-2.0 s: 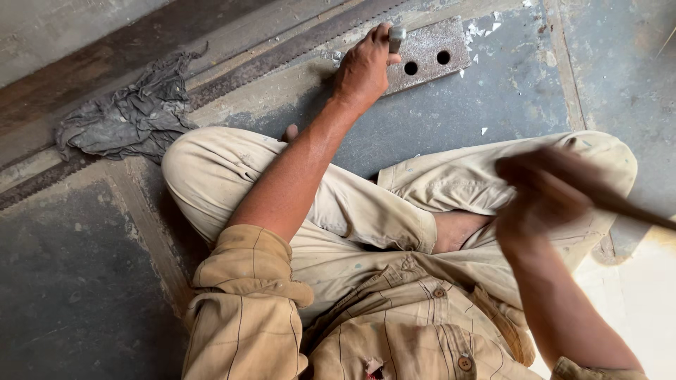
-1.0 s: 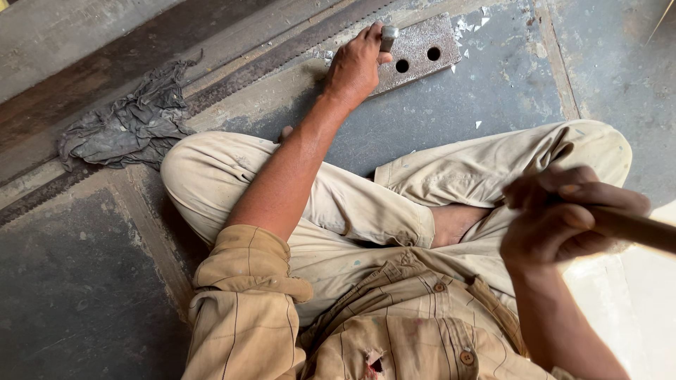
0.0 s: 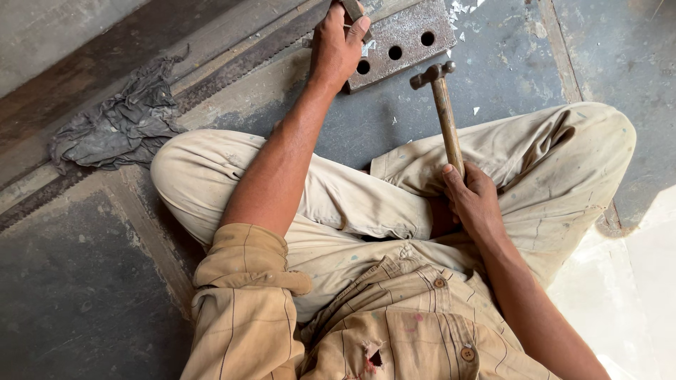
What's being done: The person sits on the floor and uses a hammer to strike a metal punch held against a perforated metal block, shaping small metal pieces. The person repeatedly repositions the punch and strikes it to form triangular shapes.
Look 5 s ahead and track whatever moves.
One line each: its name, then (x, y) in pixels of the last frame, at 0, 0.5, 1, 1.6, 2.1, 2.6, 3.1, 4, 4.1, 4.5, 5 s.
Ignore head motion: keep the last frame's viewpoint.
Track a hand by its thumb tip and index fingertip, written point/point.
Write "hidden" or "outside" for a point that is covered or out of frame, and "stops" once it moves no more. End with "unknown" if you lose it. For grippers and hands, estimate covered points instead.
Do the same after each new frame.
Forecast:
ball-peen hammer with wooden handle: (445, 118) (446, 117) (413, 69) (440, 93) (444, 100) (421, 75) (435, 73) (428, 55) (427, 54) (428, 82) (418, 81)
steel chisel punch: (354, 13) (366, 18) (375, 25) (372, 25) (355, 6) (351, 1) (365, 6) (382, 21) (380, 21) (357, 7) (354, 2)
scored shiny metal strip: (367, 46) hidden hidden hidden hidden (370, 43) (376, 42) (330, 24) (328, 23) (339, 27) (352, 32)
left hand: (369, 18)/(358, 10) (380, 27)/(365, 10) (383, 32)/(372, 22) (384, 34)/(373, 17) (377, 15)/(369, 14) (368, 4)/(363, 2) (380, 16)/(370, 10) (390, 31)/(379, 16) (389, 32)/(379, 15) (374, 16)/(369, 11) (368, 10)/outside
right hand: (447, 165)/(446, 181) (447, 167)/(446, 176) (430, 133)/(443, 144) (440, 148)/(444, 169) (443, 147)/(437, 163) (423, 140)/(441, 104) (433, 137)/(453, 106) (434, 124)/(447, 135) (430, 123)/(445, 136) (425, 134)/(437, 142) (421, 133)/(435, 116)

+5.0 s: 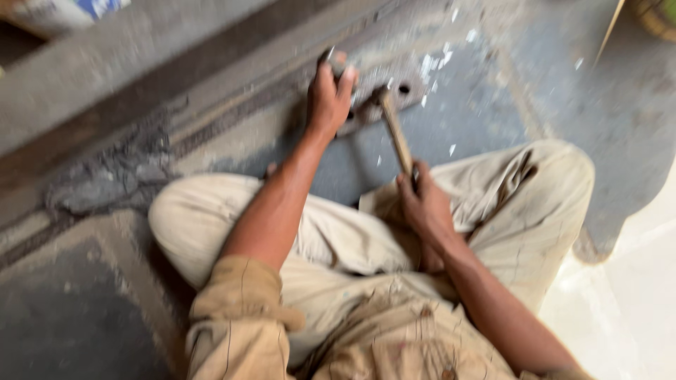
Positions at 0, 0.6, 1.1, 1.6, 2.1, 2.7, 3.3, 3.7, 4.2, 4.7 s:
ball-peen hammer with wooden handle: (395, 131) (397, 127) (426, 124) (423, 124) (523, 123) (429, 128) (578, 183) (432, 111) (567, 155) (428, 119)
steel chisel punch: (336, 65) (333, 65) (341, 66) (347, 66) (360, 68) (347, 68) (358, 70) (348, 69) (354, 72) (343, 70)
scored shiny metal strip: (335, 89) (350, 94) (351, 97) (352, 98) (314, 80) (352, 98) (315, 82) (315, 82) (314, 82) (351, 96)
left hand: (349, 72)/(342, 61) (348, 66)/(340, 56) (354, 74)/(346, 57) (362, 81)/(351, 55) (370, 84)/(359, 70) (360, 75)/(345, 57) (370, 86)/(358, 64) (359, 76)/(348, 54) (366, 85)/(355, 60) (353, 74)/(343, 63)
right hand: (401, 176)/(412, 161) (402, 169)/(405, 162) (416, 167)/(417, 185) (413, 169)/(415, 187) (463, 174)/(451, 186) (427, 178)/(433, 196) (457, 168)/(458, 171) (431, 171)/(440, 188) (491, 194)/(485, 186) (430, 177)/(437, 191)

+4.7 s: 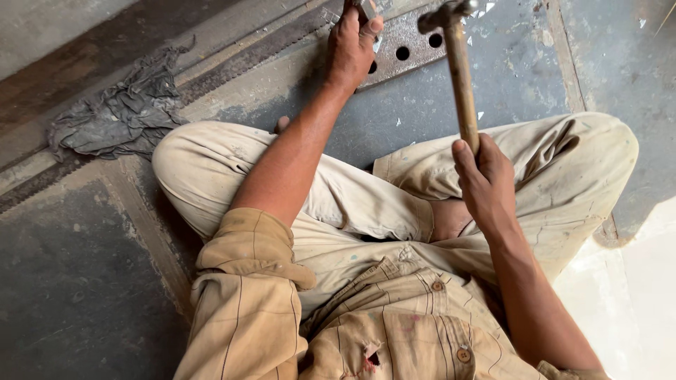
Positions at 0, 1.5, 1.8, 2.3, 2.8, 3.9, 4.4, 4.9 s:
ball-peen hammer with wooden handle: (461, 76) (407, 162) (398, 185) stops
steel chisel punch: (369, 12) (377, 27) (377, 29) (376, 24) (369, 7) (367, 7) (372, 0) outside
scored shiny metal strip: (375, 44) (375, 52) (376, 51) (378, 50) (379, 49) (377, 46) (386, 39) (389, 31)
left hand: (381, 17)/(370, 4) (375, 10)/(378, 15) (378, 8)/(379, 16) (380, 4)/(377, 4) (379, 1)/(372, 1) (377, 2)/outside outside outside
right hand: (457, 141)/(462, 157) (417, 193)/(419, 213) (407, 160)/(412, 166) (399, 128)/(402, 120) (405, 124)/(409, 121) (481, 106)/(486, 100) (518, 11)/outside (504, 2)/outside

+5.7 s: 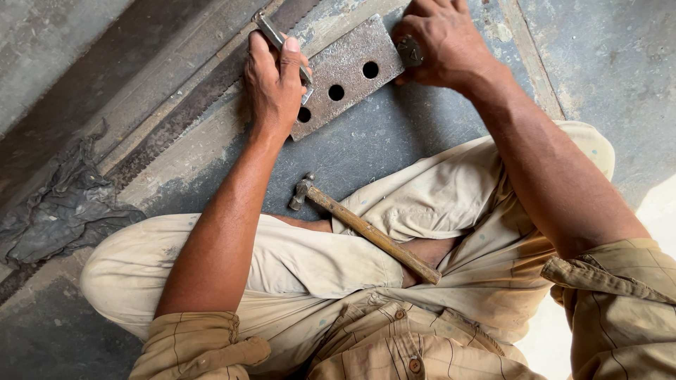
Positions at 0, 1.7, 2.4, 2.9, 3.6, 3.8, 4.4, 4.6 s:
ball-peen hammer with wooden handle: (363, 229) (363, 229) (363, 229) (363, 229) (365, 225) (398, 178) (426, 115) (415, 117)
steel chisel punch: (283, 47) (282, 49) (284, 46) (377, 116) (327, 204) (376, 137) (456, 74) (450, 77)
scored shiny metal strip: (305, 95) (304, 95) (305, 92) (283, 72) (283, 72) (283, 72) (283, 72) (279, 62)
left hand: (293, 40)/(288, 43) (290, 37)/(284, 46) (294, 36)/(288, 46) (386, 126)/(375, 105) (346, 301)/(351, 301) (287, 223)/(282, 218) (308, 132)/(298, 127) (268, 58)/(246, 51)
right hand: (405, 81)/(397, 39) outside outside (393, 134)/(372, 121) (322, 222)/(331, 213) (363, 150)/(365, 160) (435, 74)/(430, 90) (427, 73)/(419, 90)

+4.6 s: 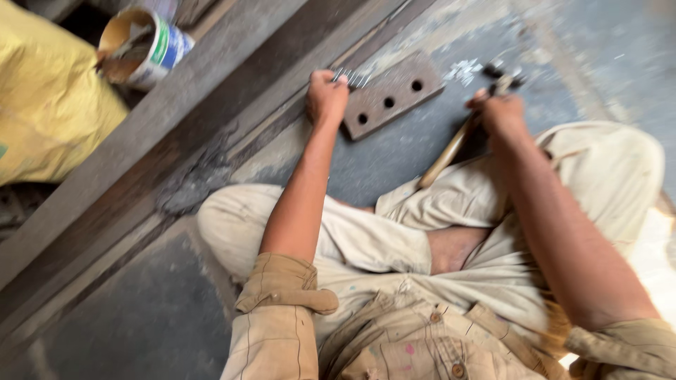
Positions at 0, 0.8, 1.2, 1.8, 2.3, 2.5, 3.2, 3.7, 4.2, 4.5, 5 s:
ball-peen hammer with wooden handle: (467, 127) (466, 129) (462, 131) (464, 129) (464, 127) (466, 127) (451, 120) (449, 115) (455, 119) (479, 115) (455, 98)
steel chisel punch: (497, 89) (502, 87) (498, 87) (497, 90) (495, 88) (496, 88) (491, 90) (387, 151) (310, 70) (346, 70) (359, 77)
scored shiny metal strip: (352, 78) (367, 64) (369, 68) (365, 70) (368, 69) (369, 65) (346, 95) (342, 97) (342, 97) (349, 100) (319, 97)
left hand: (344, 75)/(330, 72) (354, 71)/(363, 54) (361, 75)/(367, 64) (350, 67)/(354, 62) (367, 79)/(365, 70) (357, 73)/(360, 70) (339, 90)/(323, 96) (399, 124)/(403, 141) (312, 61)/(315, 56) (354, 67)/(354, 56) (365, 82)/(368, 71)
right hand: (475, 87)/(469, 102) (475, 84)/(467, 101) (474, 86)/(467, 101) (472, 85)/(465, 101) (472, 88)/(466, 103) (473, 87)/(466, 102) (475, 92)/(475, 108) (420, 100)/(417, 115) (429, 129)/(455, 120) (469, 129)/(482, 119) (438, 152)/(442, 146)

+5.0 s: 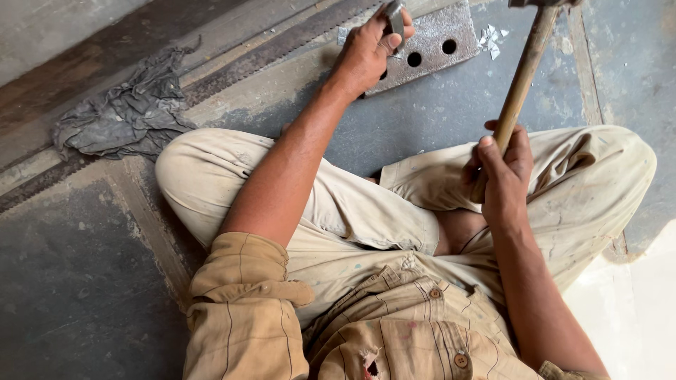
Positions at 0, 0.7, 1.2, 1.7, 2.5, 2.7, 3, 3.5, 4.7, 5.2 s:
ball-peen hammer with wooden handle: (522, 82) (513, 98) outside (497, 80) (661, 135) (675, 200) (600, 155) (515, 105) (514, 75) (532, 106)
steel chisel punch: (395, 23) (400, 24) (418, 27) (406, 22) (408, 19) (414, 22) (420, 28) (398, 17) (412, 31) (397, 22)
left hand: (400, 33)/(409, 20) (400, 35)/(410, 24) (394, 43)/(415, 23) (401, 29)/(413, 24) (401, 35)/(414, 22) (397, 38)/(413, 26) (398, 39)/(418, 16) (403, 26)/(408, 19) (396, 41)/(412, 25) (385, 42)/(407, 24)
right hand: (485, 137)/(486, 130) (488, 167)/(482, 171) (615, 191)/(592, 184) (491, 153)/(493, 170) (593, 193)/(568, 187) (655, 219)/(618, 193) (666, 229)/(639, 213) (501, 173)/(492, 186) (491, 143)/(501, 149) (516, 173)/(504, 189)

